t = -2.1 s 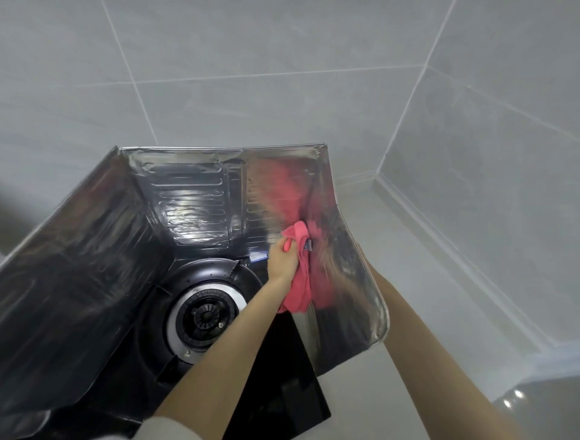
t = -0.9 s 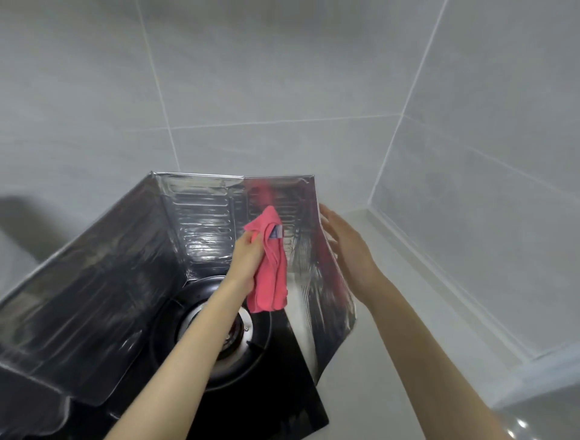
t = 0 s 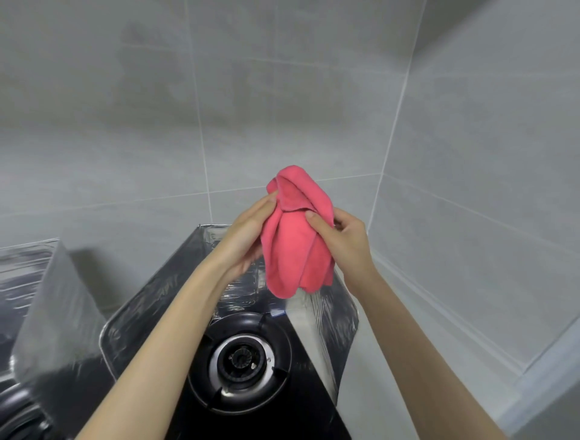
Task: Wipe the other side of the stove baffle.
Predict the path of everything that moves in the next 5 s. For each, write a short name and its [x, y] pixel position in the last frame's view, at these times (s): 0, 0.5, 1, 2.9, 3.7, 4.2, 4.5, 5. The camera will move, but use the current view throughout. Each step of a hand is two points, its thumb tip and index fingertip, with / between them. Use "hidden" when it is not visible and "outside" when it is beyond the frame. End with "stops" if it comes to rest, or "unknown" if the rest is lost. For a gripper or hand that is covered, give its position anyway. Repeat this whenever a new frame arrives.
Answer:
pink cleaning cloth: [296, 232] [345, 205] [368, 234] [331, 252] [318, 319] [332, 281] [328, 290] [322, 332]
folding foil stove baffle: [257, 272] [257, 272] [257, 272] [264, 260] [262, 261] [261, 262] [266, 262] [267, 262]
left hand: [278, 199]/[291, 187] [283, 192]/[294, 184] [329, 236]/[315, 234] [327, 242]/[337, 247] unknown
right hand: [308, 214]/[306, 211] [367, 185]/[363, 181] [386, 212]/[379, 207] [330, 233]/[331, 229] [315, 312]/[312, 301] [329, 261]/[329, 253] [326, 267]/[324, 259] [318, 315]/[316, 305]

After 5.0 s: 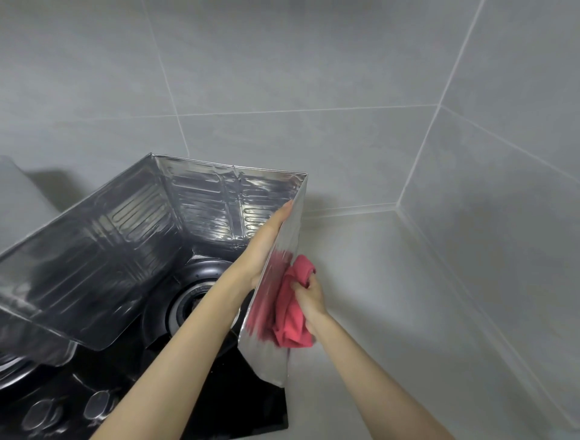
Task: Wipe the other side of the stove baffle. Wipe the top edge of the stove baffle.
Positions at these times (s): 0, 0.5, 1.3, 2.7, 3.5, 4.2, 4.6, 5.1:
pink cleaning cloth: [292, 303] [298, 308] [279, 287] [289, 345] [288, 331] [307, 308] [316, 323] [316, 323]
folding foil stove baffle: [232, 211] [228, 211] [221, 221] [221, 220] [221, 219] [222, 216] [221, 220] [216, 219]
left hand: [295, 204]/[315, 210] [282, 201]/[305, 213] [259, 237]/[302, 255] [263, 262]/[277, 237] [262, 259]/[275, 236] [255, 265]/[266, 245] [279, 238]/[292, 237] [170, 213]/[167, 184]
right hand: [289, 283]/[296, 270] [301, 297]/[304, 282] [279, 261]/[282, 243] [291, 347]/[292, 343] [284, 326]/[301, 303] [321, 294]/[327, 270] [318, 271]/[311, 260] [245, 197]/[271, 173]

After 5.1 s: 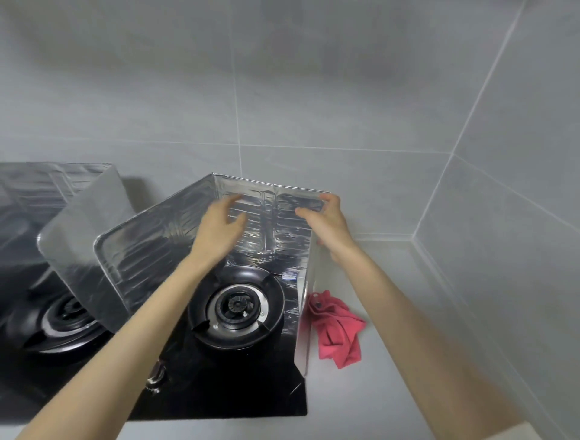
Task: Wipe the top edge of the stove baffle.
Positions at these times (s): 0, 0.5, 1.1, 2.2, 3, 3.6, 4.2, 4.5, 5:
folding foil stove baffle: [267, 227] [259, 227] [233, 222] [241, 219] [243, 217] [245, 217] stops
left hand: [245, 215]/[243, 194] [163, 215]/[162, 199] [138, 211]/[138, 208] [278, 264]/[275, 267] [292, 267]/[295, 275] [272, 262]/[293, 279] [276, 268]/[285, 282] [285, 287]/[294, 285] [299, 294]/[306, 286]
right hand: [298, 209]/[317, 194] [314, 219]/[314, 202] [307, 211]/[300, 187] [306, 269]/[302, 269] [303, 276]/[284, 291] [288, 268]/[275, 294] [313, 287]/[313, 283] [309, 325]/[324, 304] [334, 334]/[340, 320]

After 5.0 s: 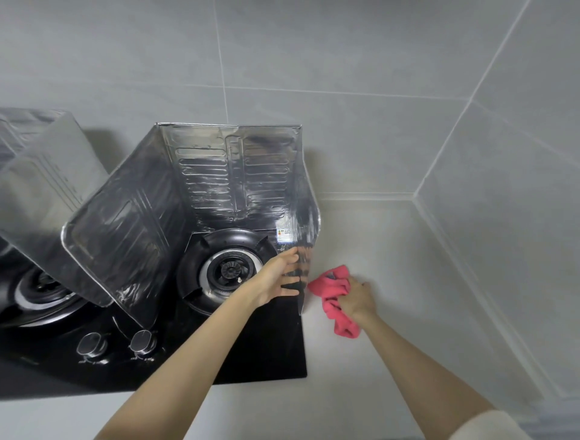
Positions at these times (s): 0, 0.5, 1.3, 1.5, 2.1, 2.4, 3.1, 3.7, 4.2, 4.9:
pink cleaning cloth: [336, 298] [339, 218] [246, 84] [202, 80] [166, 97] [169, 111] [230, 117] [272, 121] [235, 120] [226, 74]
folding foil stove baffle: [237, 179] [234, 179] [234, 179] [234, 179] [228, 178] [230, 177] [228, 176] [231, 179] [228, 178] [224, 179]
left hand: [297, 259]/[304, 251] [279, 239]/[285, 233] [128, 122]/[110, 90] [131, 128]/[113, 102] [161, 139]/[169, 139] [168, 139]/[162, 142] [157, 141]/[157, 140] [160, 144]/[164, 143] [160, 142]/[163, 142] [160, 137]/[149, 129]
right hand: [333, 298]/[338, 283] [350, 213]/[348, 204] [263, 74]/[252, 48] [222, 68]/[197, 44] [191, 91]/[158, 86] [173, 111]/[155, 108] [235, 124]/[213, 118] [270, 120]/[262, 110] [233, 119]/[227, 108] [253, 65]/[231, 49]

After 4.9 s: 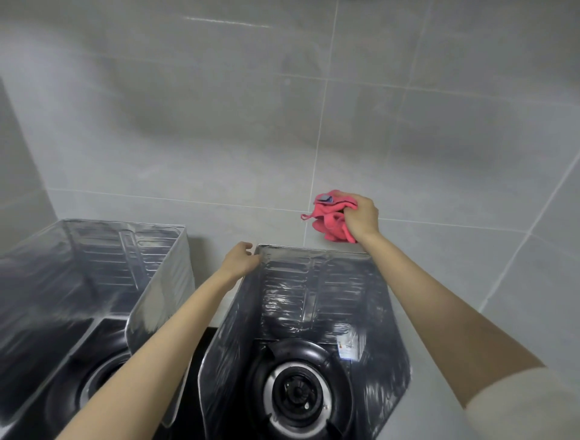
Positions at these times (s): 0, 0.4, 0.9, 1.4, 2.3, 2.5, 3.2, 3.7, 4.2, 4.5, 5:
pink cleaning cloth: [333, 216] [275, 229] [247, 248] [237, 283] [244, 273] [250, 245] [348, 234] [399, 258] [390, 277] [392, 279] [402, 297]
folding foil stove baffle: [312, 295] [312, 295] [314, 309] [312, 302] [315, 303] [315, 304] [335, 304] [335, 304] [322, 297] [314, 296] [320, 298]
left hand: [263, 257]/[249, 247] [244, 290]/[230, 275] [226, 384]/[224, 349] [221, 378]/[216, 395] [220, 380]/[206, 410] [217, 378]/[208, 392] [307, 281]/[293, 256] [320, 254]/[322, 234] [353, 252]/[360, 236] [354, 254]/[357, 236] [353, 252]/[353, 253]
right hand: [353, 209]/[335, 195] [289, 221]/[270, 210] [262, 239]/[239, 233] [255, 273]/[225, 269] [258, 260]/[240, 257] [266, 235]/[255, 225] [363, 226]/[353, 210] [415, 250]/[395, 233] [399, 268]/[373, 258] [399, 271]/[380, 266] [407, 284]/[389, 279]

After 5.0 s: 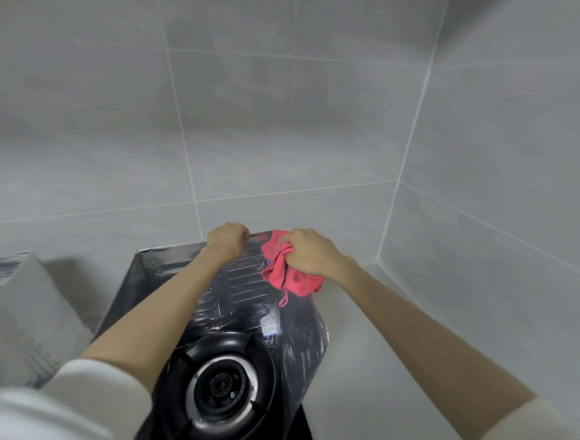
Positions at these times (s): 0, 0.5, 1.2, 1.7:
pink cleaning cloth: [286, 266] [303, 292] [305, 254] [210, 217]
folding foil stove baffle: [217, 289] [221, 290] [219, 294] [212, 303]
left hand: [243, 233]/[246, 234] [239, 237]/[245, 236] [237, 235]/[240, 217] [124, 216]/[129, 203]
right hand: [288, 252]/[274, 251] [308, 279]/[289, 277] [317, 239]/[301, 232] [231, 202]/[202, 186]

